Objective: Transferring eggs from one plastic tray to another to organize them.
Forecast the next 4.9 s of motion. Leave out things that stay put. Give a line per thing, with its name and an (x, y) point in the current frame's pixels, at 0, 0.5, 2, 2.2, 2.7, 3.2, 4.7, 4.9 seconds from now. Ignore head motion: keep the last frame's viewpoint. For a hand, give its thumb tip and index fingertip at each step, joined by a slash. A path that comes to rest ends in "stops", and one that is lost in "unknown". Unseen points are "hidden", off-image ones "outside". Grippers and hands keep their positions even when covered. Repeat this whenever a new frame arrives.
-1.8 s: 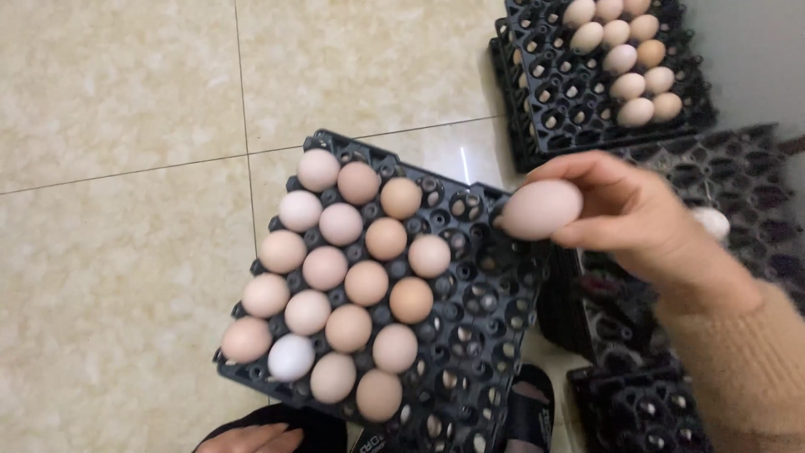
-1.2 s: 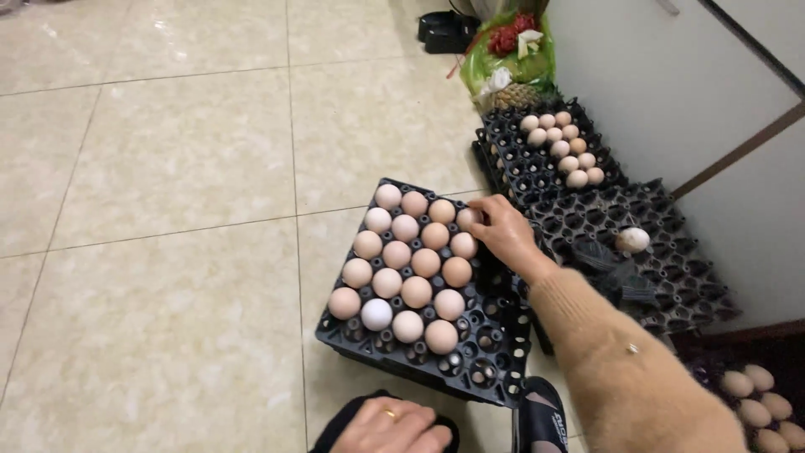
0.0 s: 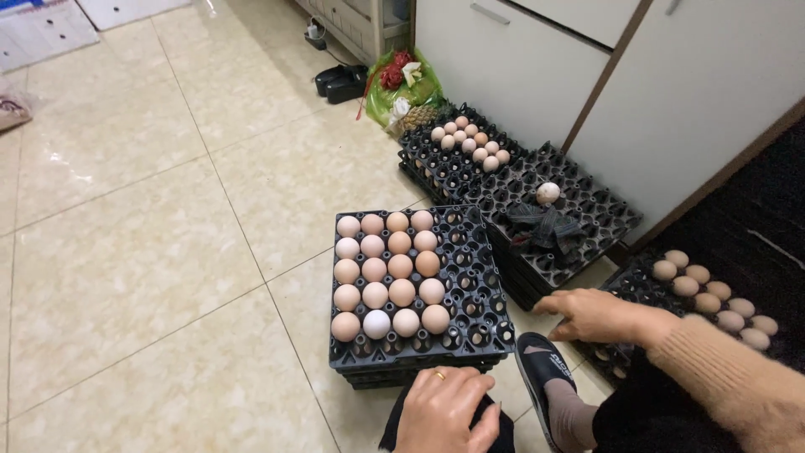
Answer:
large cream egg: (755, 338) (755, 338) (779, 344) (755, 303) (491, 220) (439, 222) stops
pale pink egg: (729, 321) (729, 321) (729, 321) (729, 321) (729, 321) (729, 321) (607, 312) (558, 290)
left hand: (494, 407)/(493, 383) (540, 416)/(539, 393) (728, 368)/(730, 349) (746, 387)/(746, 361) (686, 381)/(690, 372) (608, 365)/(605, 337) (639, 317)/(653, 283) (602, 296)/(590, 267)
right hand: (555, 337)/(538, 311) (584, 351)/(565, 322) (793, 342)/(796, 340) (779, 308)/(770, 297) (502, 227)/(494, 208) (486, 225)/(483, 202) (650, 301)/(633, 263) (669, 278)/(662, 253)

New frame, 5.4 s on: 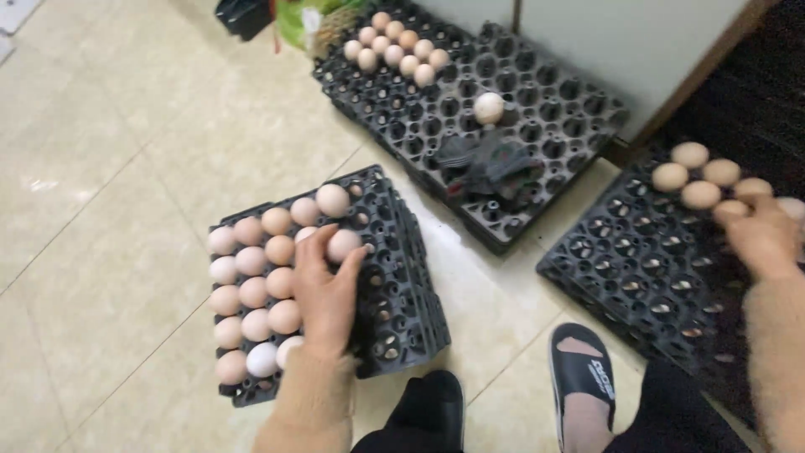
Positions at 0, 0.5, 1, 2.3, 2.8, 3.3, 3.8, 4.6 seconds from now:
pale pink egg: (343, 247) (329, 234) hidden (344, 241) stops
light brown egg: (731, 211) (732, 217) (687, 188) (320, 269) (347, 263) (352, 274) stops
beige egg: (701, 195) (701, 195) hidden (698, 200) (709, 176) (518, 272) (367, 270) (368, 295)
left hand: (361, 253)/(334, 228) (343, 239)/(321, 221) (378, 240)/(365, 212) (335, 274)/(310, 254) (359, 270)/(341, 248) (521, 294)/(519, 253) (386, 287)/(363, 261) (377, 309)/(357, 283)
right hand: (720, 214)/(741, 202) (721, 216)/(737, 203) (706, 192)/(701, 167) (690, 204)/(704, 190) (722, 182)/(724, 165) (526, 286)/(508, 244) (603, 215)/(593, 190) (698, 179)/(706, 163)

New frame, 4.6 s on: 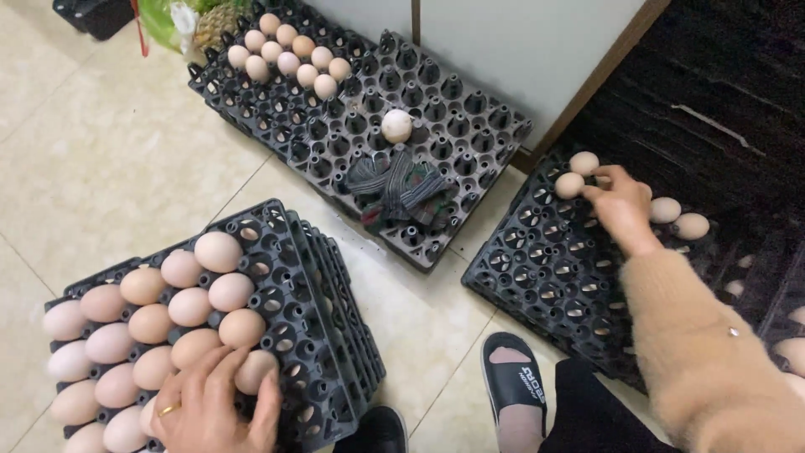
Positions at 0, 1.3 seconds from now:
beige egg: (255, 371) (229, 422)
beige egg: (606, 180) (386, 417)
left hand: (275, 375)/(245, 351) (391, 424)/(385, 381)
right hand: (587, 191)/(593, 175) (431, 389)/(393, 319)

